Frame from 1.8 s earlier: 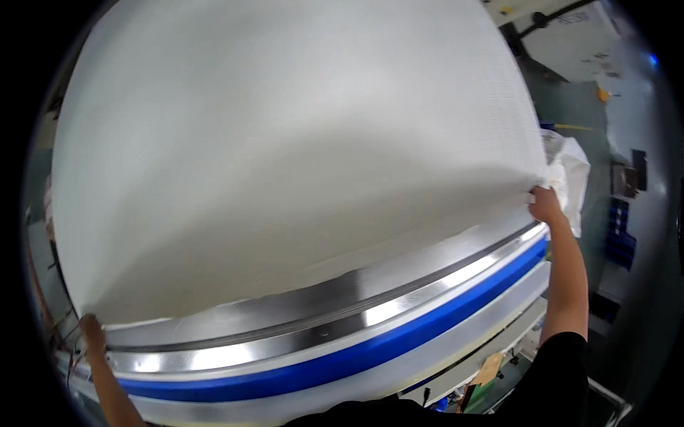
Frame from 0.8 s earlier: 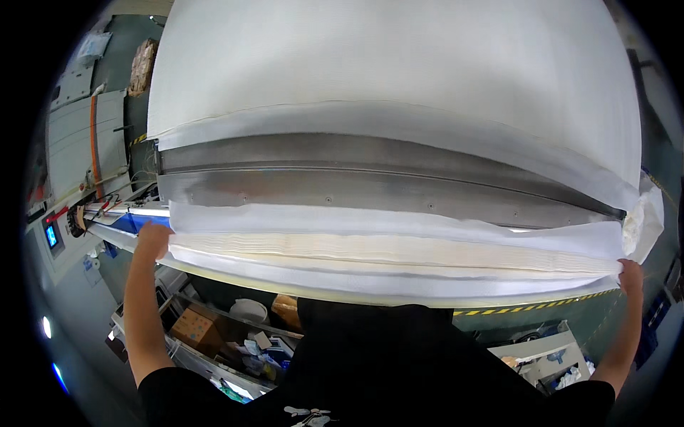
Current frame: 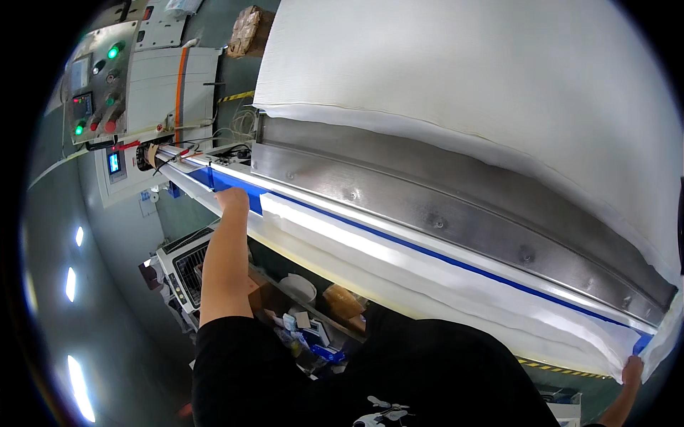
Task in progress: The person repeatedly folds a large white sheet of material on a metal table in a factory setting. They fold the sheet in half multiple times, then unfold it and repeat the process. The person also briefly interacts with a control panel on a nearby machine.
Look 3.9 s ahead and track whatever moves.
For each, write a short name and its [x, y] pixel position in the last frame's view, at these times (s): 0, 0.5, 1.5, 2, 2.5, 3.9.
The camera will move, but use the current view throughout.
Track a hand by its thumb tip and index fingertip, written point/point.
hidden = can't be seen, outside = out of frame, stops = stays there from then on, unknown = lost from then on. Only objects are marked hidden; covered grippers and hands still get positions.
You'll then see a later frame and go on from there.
long folded white tissue stack: [438, 286] [459, 286] [153, 156] stops
left hand: [239, 198]/[237, 197] [283, 196]/[280, 189] [347, 235]/[347, 230] [350, 239]/[347, 234] [316, 178]/[312, 172] [278, 97]/[273, 95]
right hand: [630, 364]/[629, 365] [606, 366]/[613, 350] [589, 324]/[589, 328] [592, 320]/[592, 322] [556, 288]/[561, 286] [290, 88]/[298, 86]

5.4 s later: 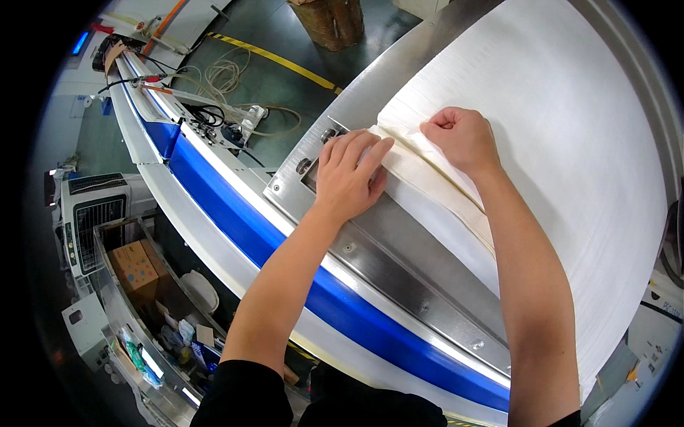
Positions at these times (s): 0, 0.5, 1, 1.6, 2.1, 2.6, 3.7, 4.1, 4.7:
long folded white tissue stack: [470, 221] [455, 231] [453, 257] [454, 299] [443, 295] [420, 329] [396, 358] [391, 345] [391, 345]
left hand: [377, 170]/[391, 144] [373, 173]/[384, 155] [343, 164]/[371, 137] [294, 118]/[302, 113] [319, 129]/[331, 124] [245, 192]/[259, 187] [250, 194]/[255, 181] [275, 203]/[276, 192] [386, 205]/[392, 190]
right hand: [428, 128]/[436, 131] [425, 151]/[427, 152] [557, 326]/[550, 330] [576, 380]/[571, 379] [573, 393]/[576, 385] [565, 422]/[568, 414] [516, 422]/[520, 413] [520, 409]/[521, 406] [511, 332]/[512, 330]

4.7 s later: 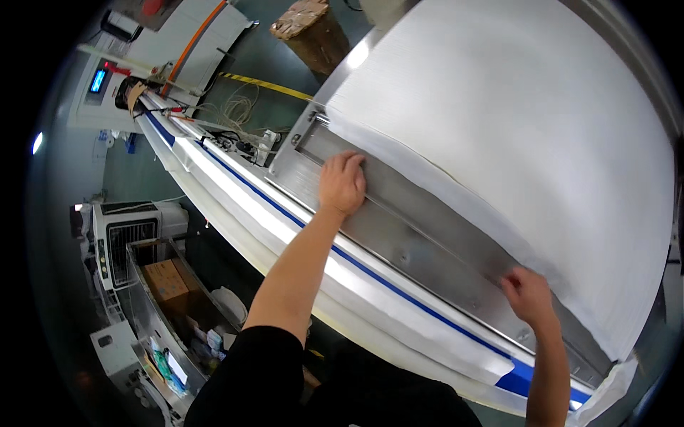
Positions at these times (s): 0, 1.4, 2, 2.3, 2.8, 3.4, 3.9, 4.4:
long folded white tissue stack: hidden [429, 160] [429, 187] [469, 217] [519, 276] [522, 283] [527, 304] [448, 360]
left hand: [359, 171]/[362, 158] [344, 132]/[351, 107] [334, 148]/[338, 132] [320, 147]/[337, 127] [302, 123]/[309, 119] [286, 122]/[293, 117] [258, 121]/[271, 122] [244, 232]/[248, 232]
right hand: [507, 283]/[510, 282] [379, 101]/[383, 102] [370, 113]/[372, 113] [498, 220]/[502, 223] [608, 331]/[599, 342] [607, 365]/[607, 360] [614, 402]/[617, 394] [571, 421]/[570, 417]

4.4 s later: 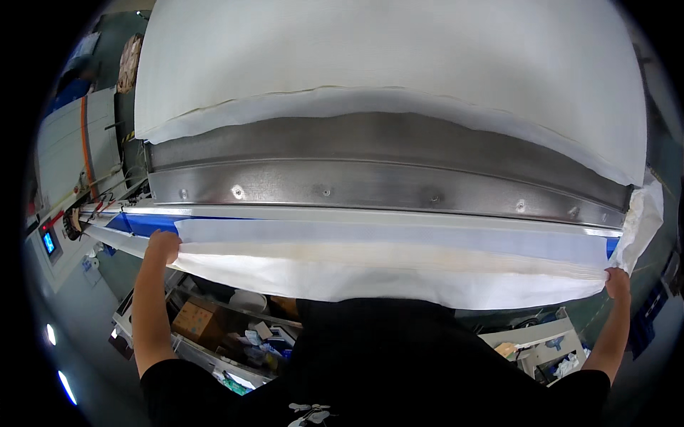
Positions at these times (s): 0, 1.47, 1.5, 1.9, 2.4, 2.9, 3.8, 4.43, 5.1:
long folded white tissue stack: [390, 262] [305, 249] [305, 249] [305, 249] [305, 249] [305, 249] [305, 249] hidden hidden
long folded white tissue stack: hidden hidden hidden hidden [216, 104] [210, 105] [226, 120] [399, 119] [433, 143]
left hand: [171, 253]/[176, 249] [184, 179]/[177, 171] [191, 170]/[181, 162] [196, 150]/[187, 141] [199, 150]/[189, 138] [180, 147]/[162, 136] [168, 151]/[158, 138] [164, 144]/[173, 128] [142, 158]/[145, 151]
right hand: [610, 277]/[607, 272] [558, 244]/[558, 241] [555, 244]/[556, 243] [320, 143]/[326, 136] [158, 106]/[166, 101] [162, 99]/[167, 97] [154, 116]/[162, 110] [566, 130]/[564, 147] [620, 188]/[618, 184]

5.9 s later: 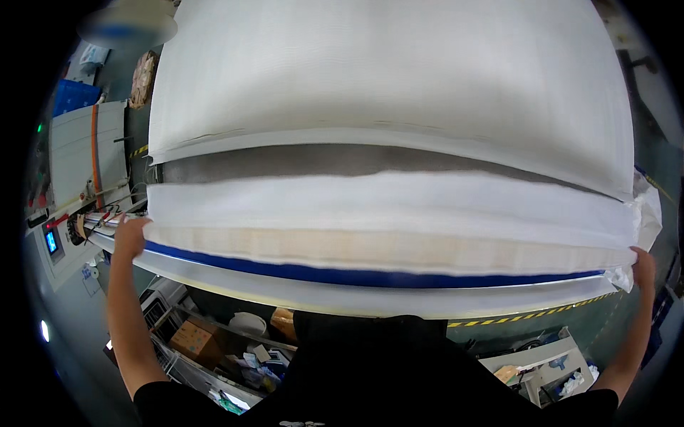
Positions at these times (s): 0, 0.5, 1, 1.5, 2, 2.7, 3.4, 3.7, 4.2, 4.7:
long folded white tissue stack: [385, 235] [387, 283] [371, 280] [100, 234] stops
left hand: [141, 234]/[148, 225] [179, 265]/[182, 262] [160, 236]/[159, 237] [216, 241]/[215, 231] [238, 256]/[237, 256] [253, 243]/[253, 238] [295, 318]/[297, 316] [296, 303]/[298, 300] [296, 290]/[298, 286] [295, 296]/[295, 288]
right hand: [636, 261]/[634, 250] [600, 288]/[598, 286] [599, 293]/[601, 292] [571, 281]/[573, 271] [530, 263]/[529, 274] [532, 240]/[536, 244] [298, 304]/[308, 295] [294, 306]/[304, 301] [322, 287]/[334, 286] [406, 278]/[412, 278]

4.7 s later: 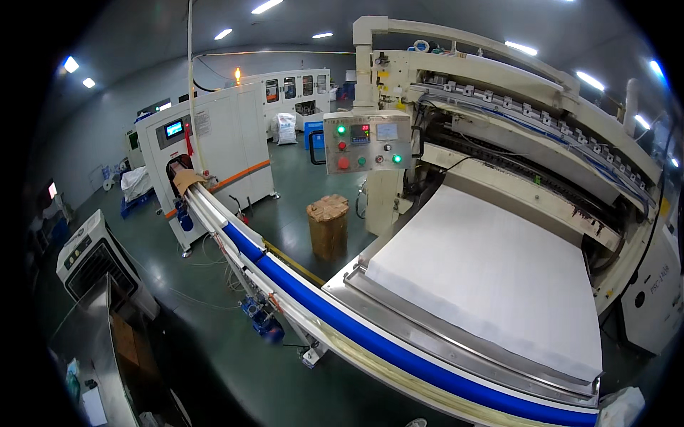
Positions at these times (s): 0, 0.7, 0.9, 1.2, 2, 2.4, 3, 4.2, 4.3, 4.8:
left hand: [323, 423]/[321, 421] [380, 421]/[387, 410] [380, 421]/[386, 410] [392, 415]/[398, 407] [456, 388]/[456, 383] [447, 365]/[440, 353] [398, 314]/[399, 304] [387, 173]/[392, 164] [389, 156]/[393, 149] [386, 150]/[388, 147]
right hand: outside outside/[374, 426] outside [382, 426]/[383, 422] [449, 399]/[449, 398] [454, 373]/[453, 373] [417, 296]/[417, 297] [433, 380]/[434, 383] [433, 378]/[433, 381] [435, 372]/[434, 376]

